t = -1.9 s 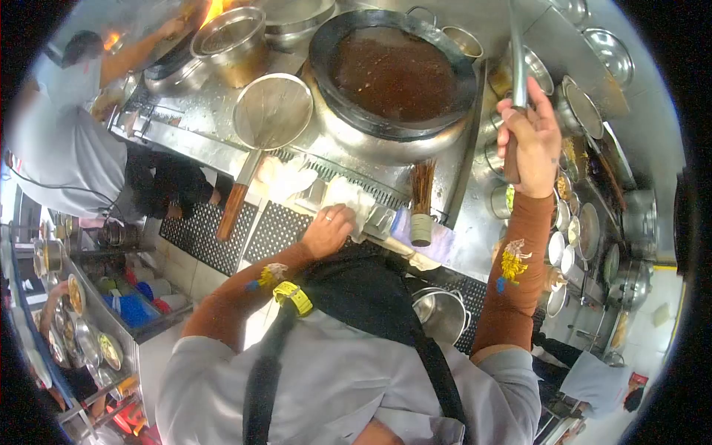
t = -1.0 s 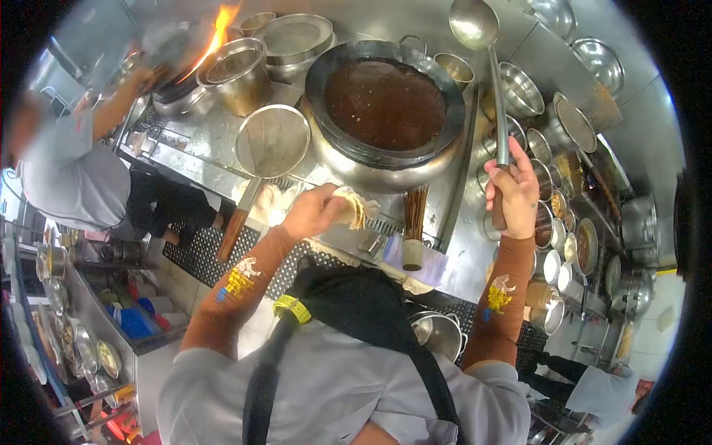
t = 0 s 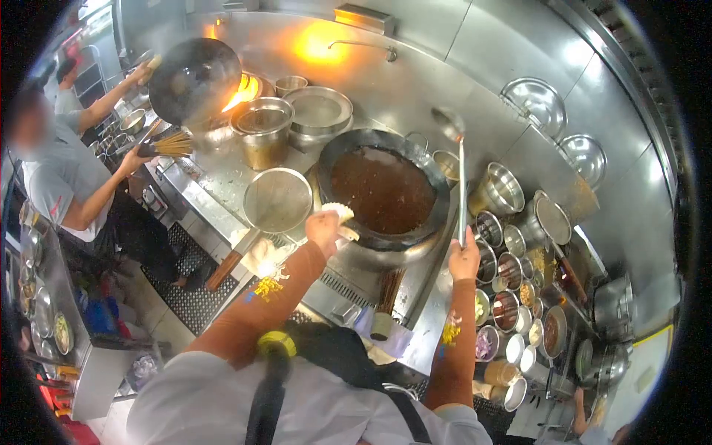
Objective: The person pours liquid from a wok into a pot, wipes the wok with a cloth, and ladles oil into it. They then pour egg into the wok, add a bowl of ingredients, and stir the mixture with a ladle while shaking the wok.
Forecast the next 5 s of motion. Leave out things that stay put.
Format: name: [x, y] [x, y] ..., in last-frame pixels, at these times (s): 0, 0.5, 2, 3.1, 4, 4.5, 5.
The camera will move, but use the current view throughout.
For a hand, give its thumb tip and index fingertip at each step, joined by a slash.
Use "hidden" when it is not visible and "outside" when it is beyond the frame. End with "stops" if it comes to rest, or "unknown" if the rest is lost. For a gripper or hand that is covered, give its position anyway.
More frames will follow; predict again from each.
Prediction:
black wok: [384, 188] [372, 178] [327, 140] [313, 112] [310, 109] stops
long steel ladle with wooden handle: [462, 178] [436, 152] [382, 95] [364, 67] [361, 62] [359, 59] [355, 56]
pale yellow cloth: [340, 219] [346, 229] [295, 183] [271, 151] [268, 147] [261, 142] [264, 142]
left hand: [337, 212]/[345, 214] [354, 219]/[357, 222] [296, 168]/[301, 168] [269, 136]/[276, 134] [266, 132]/[270, 132] [262, 129]/[258, 131] [264, 129]/[263, 129]
right hand: [456, 240]/[471, 224] [463, 191]/[467, 186] [428, 124]/[427, 115] [400, 90]/[405, 79] [396, 83]/[402, 73] [394, 80]/[400, 70] [390, 75]/[395, 66]

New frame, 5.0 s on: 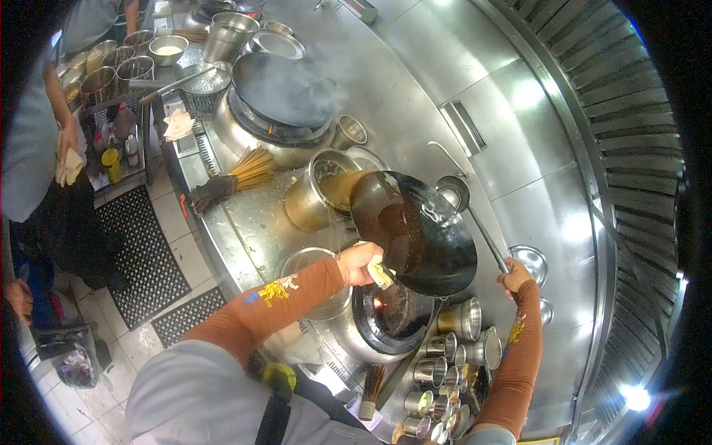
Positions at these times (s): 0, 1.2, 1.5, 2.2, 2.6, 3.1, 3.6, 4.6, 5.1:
black wok: [414, 234] [418, 228] [420, 228] [423, 225] [426, 219] [431, 203] [435, 215] [405, 299] [404, 299]
long steel ladle with wooden handle: [482, 228] [486, 220] [487, 215] [488, 205] [489, 195] [486, 166] [492, 179] [384, 422] [373, 418]
pale yellow cloth: [379, 271] [383, 266] [384, 265] [384, 262] [383, 258] [385, 251] [388, 271] [368, 333] [364, 328]
left hand: [384, 255]/[383, 256] [386, 250]/[388, 251] [386, 251]/[388, 252] [386, 246]/[387, 249] [383, 241]/[383, 245] [379, 237]/[388, 242] [388, 262]/[397, 267] [395, 336]/[395, 338] [372, 349]/[376, 339]
right hand: [500, 280]/[502, 266] [507, 269]/[510, 252] [509, 265]/[511, 249] [513, 256]/[514, 242] [515, 245]/[517, 229] [512, 198]/[517, 209] [515, 224]/[520, 223] outside outside

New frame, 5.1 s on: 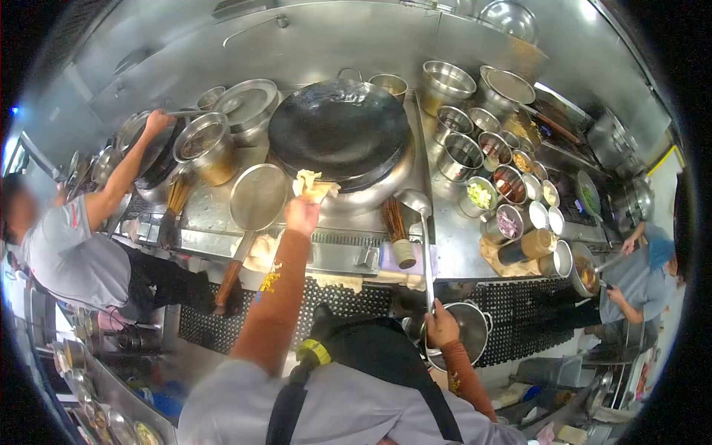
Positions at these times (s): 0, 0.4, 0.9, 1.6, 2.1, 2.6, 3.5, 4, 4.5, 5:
long steel ladle with wooden handle: [428, 258] [427, 256] [427, 252] [427, 252] [434, 240] [337, 125] [414, 153] [259, 101] [235, 105] [270, 101]
pale yellow cloth: [314, 187] [313, 183] [374, 254] [344, 204] [336, 259] stops
small round mesh sieve: [201, 137] [201, 137] [201, 137] [201, 137] [201, 137] [200, 133] [245, 96] [197, 143] [198, 140] [201, 137]
left hand: [309, 196]/[310, 185] [321, 183]/[323, 173] [346, 254]/[367, 238] [339, 226]/[341, 217] [231, 220]/[234, 211] [178, 167]/[184, 161] [232, 160]/[233, 153] [168, 177]/[171, 175] [166, 177]/[170, 172] [175, 200]/[180, 198]
right hand: [429, 317]/[439, 299] [428, 311]/[435, 300] [413, 248]/[392, 252] [421, 267]/[423, 256] [431, 307]/[437, 294] [342, 208]/[354, 174] [423, 238]/[435, 204] [263, 122]/[262, 115] [237, 95]/[237, 99] [269, 96]/[268, 103]

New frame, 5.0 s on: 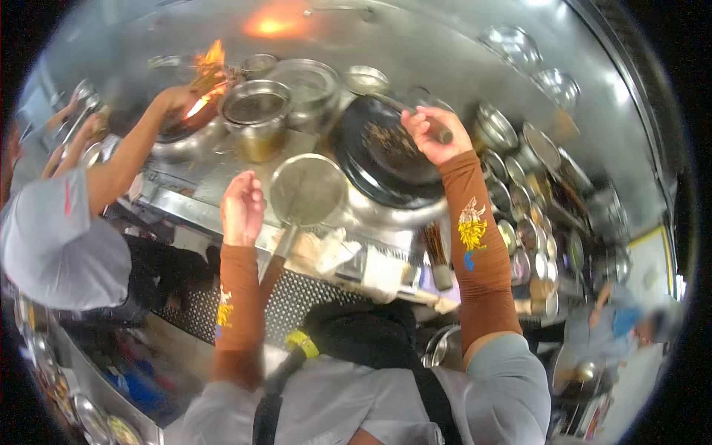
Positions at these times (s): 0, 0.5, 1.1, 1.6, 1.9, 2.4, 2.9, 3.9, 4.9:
long steel ladle with wooden handle: [395, 105] [455, 211] [495, 241] [504, 243] [492, 232] [423, 156] [311, 86] [457, 200] [492, 241]
left hand: [244, 175]/[251, 174] [401, 210]/[397, 212] [403, 189]/[406, 196] [407, 185]/[406, 193] [404, 188]/[408, 200] [380, 222]/[385, 231] [343, 263]/[342, 262] [398, 198]/[399, 204] [383, 195]/[384, 205]
right hand: [426, 109]/[411, 112] [486, 240]/[474, 232] [524, 289]/[509, 269] [527, 290]/[514, 269] [517, 280]/[506, 258] [436, 207]/[435, 177] [293, 113]/[298, 110] [484, 214]/[472, 209] [507, 276]/[493, 259]

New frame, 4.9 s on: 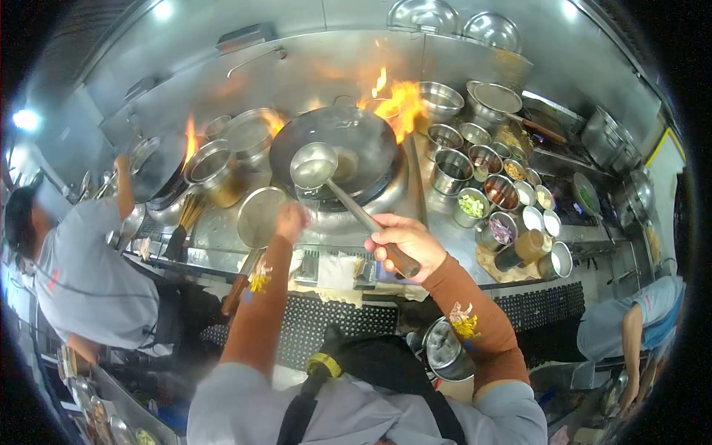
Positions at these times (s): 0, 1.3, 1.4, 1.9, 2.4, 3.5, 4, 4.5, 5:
long steel ladle with wooden handle: [350, 205] [417, 267] stops
white cloth: [295, 261] [267, 251] [269, 249] [278, 246] [303, 210] [278, 222] [296, 199] [292, 196] [300, 196]
bamboo wok brush: hidden [393, 244] [391, 244] [362, 178] [317, 114] [316, 134] [308, 177] [325, 182] [353, 132]
left hand: [298, 202]/[302, 210] [254, 236]/[275, 232] [252, 231]/[277, 230] [270, 226]/[287, 228] [286, 197]/[304, 196] [262, 209]/[279, 213] [294, 185]/[308, 196] [293, 186]/[301, 195] [301, 189]/[305, 200]
right hand: [376, 235]/[366, 222] [401, 271]/[412, 261] [389, 265]/[404, 255] [380, 195]/[378, 185] [332, 117]/[332, 106] [314, 137]/[322, 141] [312, 184]/[312, 173] [324, 190]/[326, 184] [349, 140]/[352, 141]

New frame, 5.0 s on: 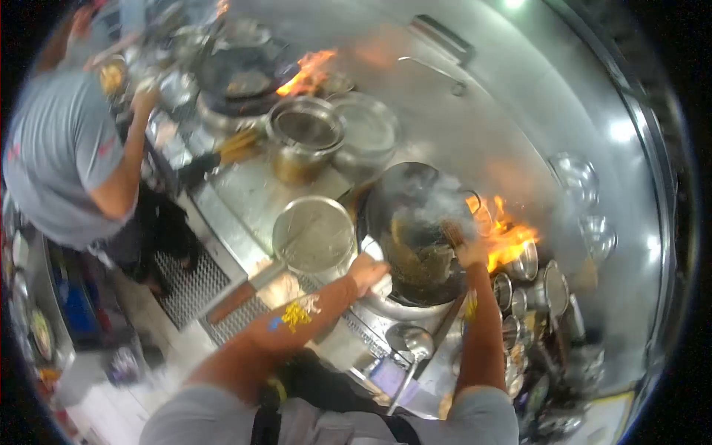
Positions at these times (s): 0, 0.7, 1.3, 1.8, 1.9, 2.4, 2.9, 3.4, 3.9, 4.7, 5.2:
black wok: [418, 231] [418, 231] [426, 228] [424, 228] [423, 225] [407, 219] [413, 219] [417, 220] [441, 236] [402, 221] [412, 231]
white cloth: [377, 267] [380, 272] [377, 264] [375, 262] [377, 264] [357, 254] [353, 251] [359, 250] [376, 262] [350, 243] [383, 280]
bamboo wok brush: [458, 237] [426, 266] [468, 256] [407, 219] [391, 246] [446, 319] [409, 338] [465, 331] [469, 295] [561, 283] [500, 200]
left hand: [387, 267]/[378, 274] [389, 272]/[386, 280] [384, 265]/[373, 273] [381, 264]/[373, 268] [381, 266]/[372, 268] [366, 261]/[355, 266] [358, 273]/[349, 260] [362, 269]/[351, 252] [372, 284]/[366, 263] [357, 252]/[349, 252] [391, 278]/[387, 288]
right hand: [454, 249]/[454, 249] [431, 280]/[435, 280] [467, 266]/[469, 264] [409, 228]/[415, 224] [399, 259]/[407, 251] [443, 353]/[457, 334] [413, 370]/[418, 360] [462, 353]/[475, 338] [468, 310]/[469, 310] [554, 315]/[560, 306] [488, 208]/[492, 209]

